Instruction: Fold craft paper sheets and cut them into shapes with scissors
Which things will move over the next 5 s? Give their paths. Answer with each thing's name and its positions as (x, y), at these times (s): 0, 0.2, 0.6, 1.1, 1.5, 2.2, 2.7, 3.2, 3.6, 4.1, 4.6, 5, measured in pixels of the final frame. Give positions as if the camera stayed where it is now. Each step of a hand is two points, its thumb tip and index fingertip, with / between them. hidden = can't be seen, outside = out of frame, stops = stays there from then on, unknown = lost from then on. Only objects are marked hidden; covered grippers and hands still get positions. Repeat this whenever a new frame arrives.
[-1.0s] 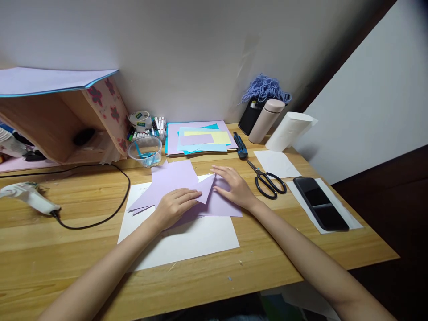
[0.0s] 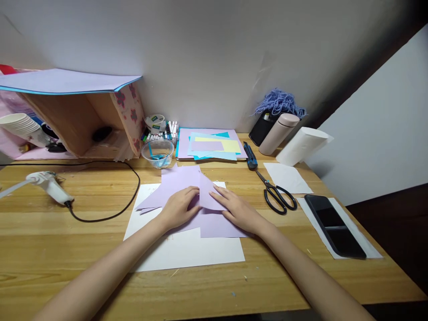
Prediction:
purple paper sheet: (215, 207) (215, 209) (213, 207) (211, 208) (211, 208) (211, 209) (211, 208) (218, 207) (220, 207) (219, 208) (210, 202) (191, 187)
left hand: (199, 206)/(203, 195) (200, 206)/(201, 188) (197, 203)/(205, 189) (199, 203)/(205, 190) (206, 219)/(208, 189) (206, 219)/(209, 192) (206, 219)/(209, 192) (206, 218)/(210, 192) (207, 217)/(210, 191) (205, 217)/(210, 191) (206, 174)/(204, 173) (203, 167)/(186, 177)
right hand: (227, 208)/(212, 192) (226, 210)/(212, 195) (217, 212)/(210, 195) (216, 213)/(209, 195) (215, 213)/(208, 195) (214, 213)/(208, 195) (217, 215)/(210, 195) (236, 211)/(229, 205) (249, 218)/(251, 222) (233, 192)/(231, 189) (221, 191)/(222, 193) (210, 150)/(208, 151)

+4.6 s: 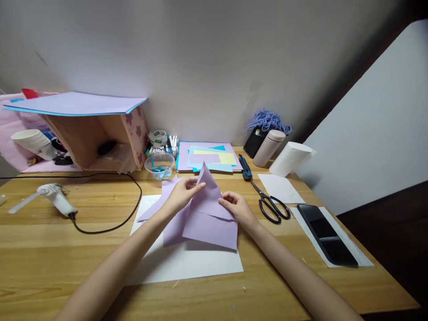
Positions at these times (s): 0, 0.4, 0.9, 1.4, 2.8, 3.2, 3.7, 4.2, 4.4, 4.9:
purple paper sheet: (209, 212) (193, 197) (177, 207) (179, 202) (188, 203) (185, 217) (183, 212) (184, 210) (180, 222) (174, 211)
left hand: (205, 186)/(203, 184) (202, 179)/(188, 188) (195, 174)/(193, 183) (193, 175)/(192, 183) (194, 170)/(186, 182) (193, 170)/(186, 182) (192, 169)/(187, 181) (191, 168)/(187, 179) (197, 172)/(193, 178) (181, 155)/(177, 163)
right hand: (219, 201)/(220, 203) (208, 165)/(207, 165) (205, 164)/(209, 170) (209, 164)/(206, 165) (212, 165)/(213, 170) (211, 161)/(212, 170) (218, 151)/(212, 167) (200, 171)/(201, 179) (193, 184)/(192, 191) (187, 192)/(192, 202)

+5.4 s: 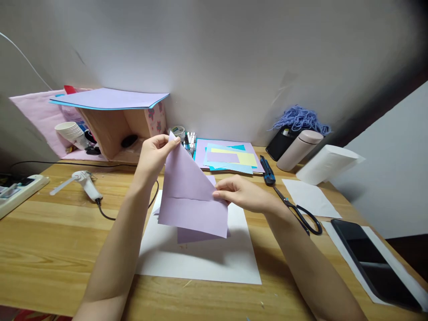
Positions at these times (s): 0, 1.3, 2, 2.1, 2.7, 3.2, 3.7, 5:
purple paper sheet: (189, 194) (230, 205) (228, 187) (230, 187) (229, 188) (239, 182) (227, 156) (235, 167)
black-handled scissors: (299, 215) (299, 215) (291, 208) (291, 209) (272, 194) (279, 197) (250, 215) (253, 215)
left hand: (181, 140)/(177, 148) (231, 186)/(225, 192) (220, 171)/(213, 180) (220, 171)/(212, 180) (224, 173)/(218, 181) (229, 187)/(225, 187) (218, 166)/(214, 165) (227, 176)/(221, 176)
right hand: (214, 195)/(221, 205) (248, 180)/(244, 186) (296, 213)/(299, 207) (294, 216)/(300, 210) (254, 192)/(258, 197) (267, 190)/(266, 196) (255, 208)/(239, 221) (255, 206)/(240, 221)

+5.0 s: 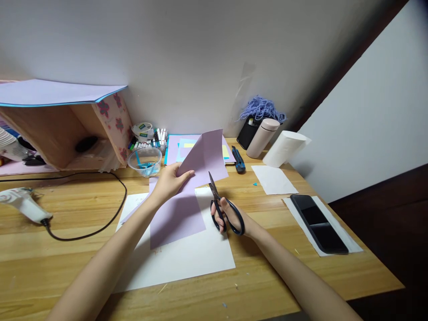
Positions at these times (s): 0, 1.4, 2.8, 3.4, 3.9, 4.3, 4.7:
purple paper sheet: (203, 162) (202, 168) (203, 177) (205, 180) (202, 186) stops
left hand: (194, 172)/(191, 173) (196, 177)/(190, 180) (200, 184)/(195, 186) (202, 185)/(198, 187) (198, 174)/(195, 185) (196, 176)/(191, 183) (196, 175)/(191, 186)
right hand: (223, 198)/(213, 214) (217, 202)/(212, 215) (215, 201)/(212, 212) (214, 201)/(212, 211) (217, 201)/(210, 215) (222, 191)/(209, 218) (220, 194)/(207, 217)

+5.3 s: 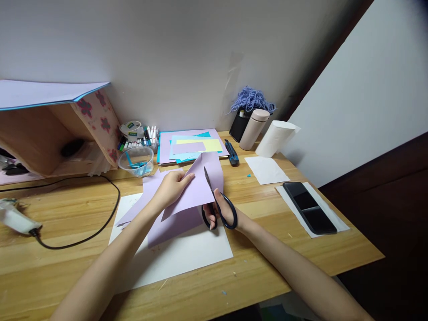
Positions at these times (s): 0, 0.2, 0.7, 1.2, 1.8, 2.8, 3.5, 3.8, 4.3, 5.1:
purple paper sheet: (198, 186) (199, 187) (198, 187) (199, 190) (199, 192) (200, 194) (201, 196) (201, 196) (188, 188) (200, 183)
black-handled scissors: (215, 201) (215, 200) (214, 201) (215, 200) (216, 199) (218, 198) (219, 198) (219, 197) (216, 190) (236, 183)
left hand: (196, 175)/(188, 187) (196, 175)/(189, 188) (196, 174)/(188, 187) (198, 178)/(191, 190) (200, 179)/(195, 192) (203, 182)/(199, 194) (204, 185)/(199, 197) (205, 184)/(198, 197) (189, 173)/(181, 186) (190, 185)/(190, 182)
right hand: (217, 188)/(205, 211) (216, 190)/(207, 211) (212, 193)/(208, 209) (216, 192)/(212, 213) (216, 192)/(212, 212) (214, 193)/(213, 211) (216, 191)/(213, 212) (217, 190)/(215, 210) (213, 193)/(219, 194) (235, 184)/(242, 188)

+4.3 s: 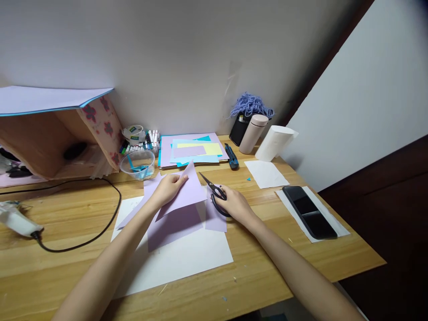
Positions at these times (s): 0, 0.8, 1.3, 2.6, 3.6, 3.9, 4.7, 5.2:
purple paper sheet: (189, 192) (202, 186) (202, 181) stops
purple paper sheet: (174, 221) (174, 221) (169, 215) (207, 209) (195, 219) (192, 218) (196, 226) (193, 220)
black-handled scissors: (216, 193) (236, 187) (238, 185) (244, 185) stops
left hand: (190, 176)/(181, 189) (191, 189)/(191, 185) (163, 191)/(159, 180) (183, 191)/(179, 188) (178, 187)/(181, 178) (187, 198)/(177, 189) (211, 196)/(205, 198) (212, 198)/(207, 199)
right hand: (213, 197)/(219, 198) (236, 188)/(242, 192) (237, 186)/(242, 189) (221, 188)/(212, 182) (210, 213)/(197, 211) (208, 214)/(196, 211) (216, 192)/(217, 195) (220, 188)/(221, 188)

